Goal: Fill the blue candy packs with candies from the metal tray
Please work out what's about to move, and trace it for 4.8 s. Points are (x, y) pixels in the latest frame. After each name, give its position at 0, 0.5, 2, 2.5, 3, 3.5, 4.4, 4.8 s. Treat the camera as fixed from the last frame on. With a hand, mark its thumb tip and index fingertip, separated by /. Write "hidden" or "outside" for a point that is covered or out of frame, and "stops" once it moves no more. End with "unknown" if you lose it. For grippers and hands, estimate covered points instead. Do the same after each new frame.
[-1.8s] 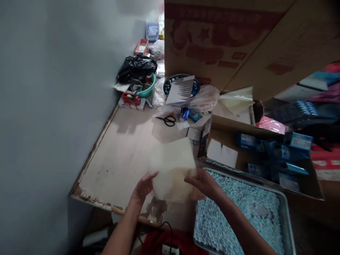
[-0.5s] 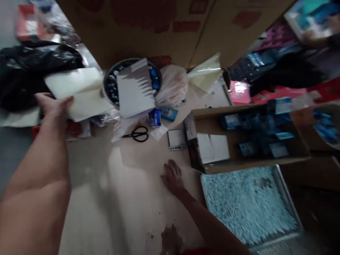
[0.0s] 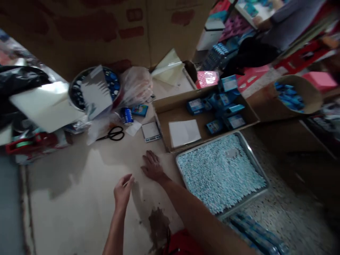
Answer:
pair of blue candy packs: (223, 103) (223, 103) (217, 98) (221, 116) (227, 127) (238, 142) (198, 190) (205, 174)
left hand: (133, 176)/(131, 175) (157, 155)/(151, 154) (217, 107)/(213, 96) (243, 119)/(222, 109) (233, 127)/(216, 126) (258, 153)/(234, 131) (215, 199)/(201, 185) (218, 177)/(205, 162)

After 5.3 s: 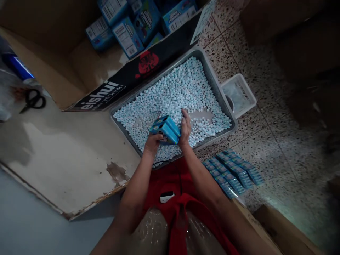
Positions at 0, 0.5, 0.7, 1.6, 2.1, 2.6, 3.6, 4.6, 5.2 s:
pair of blue candy packs: (165, 130) (153, 130) (150, 131) (153, 132) (148, 118) (168, 130) (146, 121) (147, 130) (144, 126)
handful of light blue candies: hidden (176, 114) (171, 119) hidden hidden hidden hidden hidden hidden
left hand: (164, 134)/(162, 121) (162, 145)/(148, 123) (160, 144)/(146, 125) (162, 138)/(150, 123) (151, 131)/(145, 103) (170, 146)/(167, 116) (157, 134)/(142, 116) (150, 140)/(139, 126) (151, 137)/(135, 119)
right hand: (183, 120)/(181, 109) (179, 102)/(163, 99) (185, 103)/(160, 104) (162, 133)/(147, 142) (176, 93)/(180, 83) (185, 101)/(171, 105) (169, 125)/(152, 127) (158, 112)/(156, 112) (164, 105)/(168, 100)

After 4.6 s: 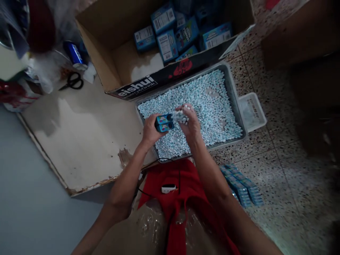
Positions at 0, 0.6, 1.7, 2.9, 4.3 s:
pair of blue candy packs: (165, 123) (165, 118) (167, 127) (146, 121) (90, 108)
pair of blue candy packs: (176, 40) (176, 40) (176, 40) (176, 40) (154, 44)
left hand: (167, 132)/(161, 117) (171, 128)/(160, 110) (168, 133)/(163, 118) (152, 133)/(140, 115) unknown
right hand: (184, 106)/(180, 107) (188, 102)/(191, 99) (177, 115)/(167, 121) (186, 114)/(185, 119) (170, 41)/(177, 31)

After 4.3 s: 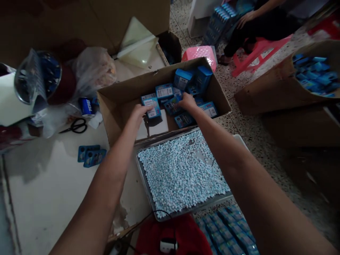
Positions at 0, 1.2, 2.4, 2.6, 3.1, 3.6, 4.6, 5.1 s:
pair of blue candy packs: (162, 106) (162, 154) (177, 182) (170, 179) (173, 239) (155, 196) (169, 185) (176, 180)
handful of light blue candies: hidden hidden hidden hidden hidden hidden (189, 164) (202, 177)
right hand: (175, 105)/(180, 99) (181, 156)/(180, 158) (174, 184)/(179, 195) (185, 184)/(186, 185) (184, 233)/(171, 222) (180, 173)/(178, 174) (192, 161)/(184, 163) (206, 165)/(203, 168)

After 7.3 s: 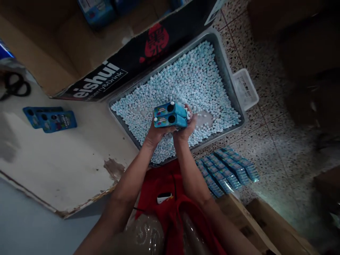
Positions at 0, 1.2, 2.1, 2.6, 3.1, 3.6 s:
pair of blue candy packs: (170, 115) (159, 120) (153, 121) (158, 106) (158, 125) (151, 121)
left hand: (177, 130)/(171, 108) (165, 127)/(151, 110) (165, 123)/(143, 119) (173, 111)/(149, 103) (168, 134)/(150, 117) (161, 134)/(142, 115)

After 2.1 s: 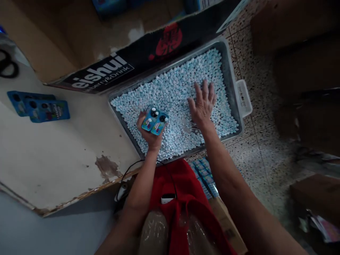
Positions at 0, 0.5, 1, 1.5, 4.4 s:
pair of blue candy packs: (155, 121) (160, 106) (158, 125) (153, 120) (72, 136)
single blue candy pack: (177, 18) (177, 18) (177, 18) (177, 18) (148, 20)
left hand: (166, 124)/(144, 118) (176, 114)/(152, 103) (169, 136)/(152, 117) (162, 136)/(145, 114) (111, 68)/(93, 32)
right hand: (190, 99)/(196, 87) (187, 103)/(182, 112) (197, 100)/(179, 114) (200, 112)/(188, 114) (150, 39)/(153, 11)

